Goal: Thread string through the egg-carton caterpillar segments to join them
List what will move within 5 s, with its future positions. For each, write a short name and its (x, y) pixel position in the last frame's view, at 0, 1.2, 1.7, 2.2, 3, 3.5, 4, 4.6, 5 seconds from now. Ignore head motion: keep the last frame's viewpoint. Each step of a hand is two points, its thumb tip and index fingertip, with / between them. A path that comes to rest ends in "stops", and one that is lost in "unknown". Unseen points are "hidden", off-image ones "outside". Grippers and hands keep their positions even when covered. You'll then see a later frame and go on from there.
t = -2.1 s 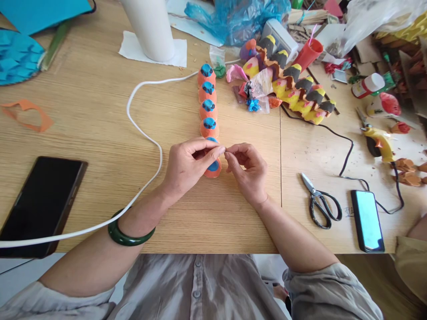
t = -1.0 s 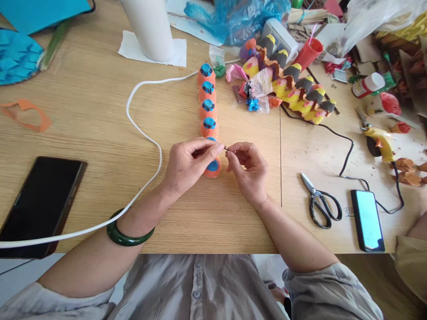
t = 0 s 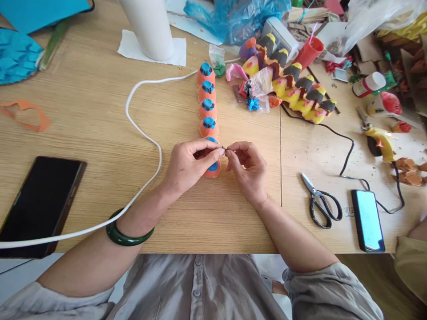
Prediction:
small black clay strip: (225, 148) (225, 148) (225, 149) (225, 149) (224, 154) (225, 152) (216, 145) (213, 145) (211, 147)
left hand: (225, 150)/(225, 153) (224, 149)/(223, 152) (224, 151)/(224, 153) (224, 151)/(224, 154) (225, 154)/(225, 159) (211, 133)/(214, 144) (205, 131)/(212, 131) (205, 136)/(214, 133) (201, 147)/(215, 136)
right hand: (225, 151)/(228, 152) (228, 148)/(227, 148) (227, 149)/(228, 151) (229, 148)/(226, 152) (225, 150)/(226, 155) (224, 147)/(229, 154) (216, 145)/(217, 151) (210, 144)/(214, 149) (209, 147)/(211, 151)

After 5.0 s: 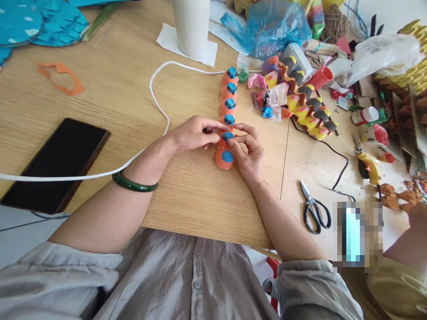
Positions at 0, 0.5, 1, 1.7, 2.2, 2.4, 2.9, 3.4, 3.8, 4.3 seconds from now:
left hand: (218, 140)/(232, 133) (219, 144)/(233, 133) (220, 145)/(232, 133) (223, 145)/(232, 134) (227, 147)/(232, 133) (228, 146)/(231, 131) (228, 146)/(231, 131) stops
right hand: (228, 140)/(228, 145) (228, 141)/(228, 144) (228, 140)/(229, 143) (228, 141)/(229, 145) (227, 141)/(229, 145) (228, 142)/(228, 145) (232, 142)/(232, 136) stops

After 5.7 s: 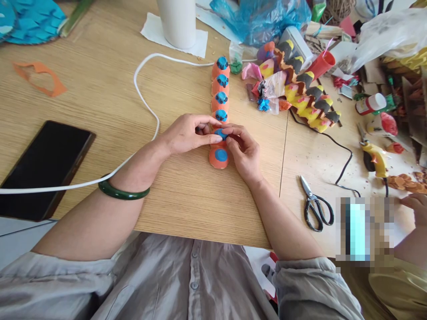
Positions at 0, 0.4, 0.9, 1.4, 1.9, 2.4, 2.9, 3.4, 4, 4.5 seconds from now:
small black clay piece: hidden hidden hidden hidden (210, 120) (222, 129) (233, 136) (233, 137) (232, 138) hidden
left hand: (222, 139)/(225, 128) (221, 141)/(225, 128) (223, 141)/(225, 128) (222, 141)/(225, 128) (200, 76)/(234, 101) (240, 135)/(244, 115) (234, 133)/(229, 142) (237, 133)/(229, 144) stops
right hand: (225, 136)/(222, 134) (226, 136)/(222, 135) (230, 136)/(225, 134) (237, 139)/(231, 133) (240, 139)/(237, 129) (234, 141)/(232, 136) (234, 141)/(233, 137) (230, 142)/(233, 137) (231, 141)/(232, 140) (230, 142)/(230, 141)

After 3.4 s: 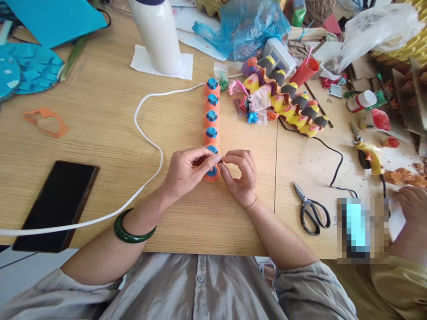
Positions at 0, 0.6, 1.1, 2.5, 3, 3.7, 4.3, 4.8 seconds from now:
left hand: (223, 156)/(218, 165) (223, 157)/(217, 164) (224, 159)/(218, 165) (207, 141)/(208, 142) (208, 141)/(209, 142) (205, 151)/(206, 142) (224, 163)/(225, 164) (222, 154)/(220, 159)
right hand: (219, 163)/(220, 160) (220, 162)/(220, 163) (219, 163)/(219, 163) (232, 153)/(227, 159) (230, 153)/(226, 161) (234, 150)/(226, 168) (228, 157)/(223, 175) (226, 157)/(222, 173)

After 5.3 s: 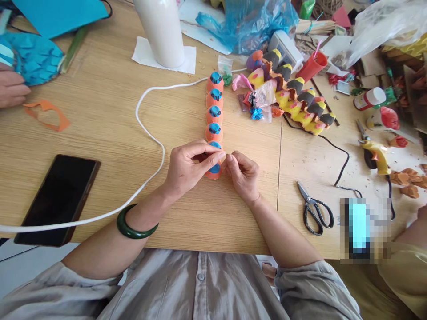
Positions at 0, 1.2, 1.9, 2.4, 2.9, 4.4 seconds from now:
left hand: (226, 153)/(224, 157) (217, 143)/(220, 153) (225, 151)/(225, 155) (225, 154)/(227, 152) (225, 154)/(226, 154) (221, 148)/(220, 150)
right hand: (227, 155)/(224, 171) (228, 155)/(223, 163) (226, 154)/(224, 161) (225, 155)/(224, 158) (226, 155)/(223, 163) (227, 153)/(226, 159)

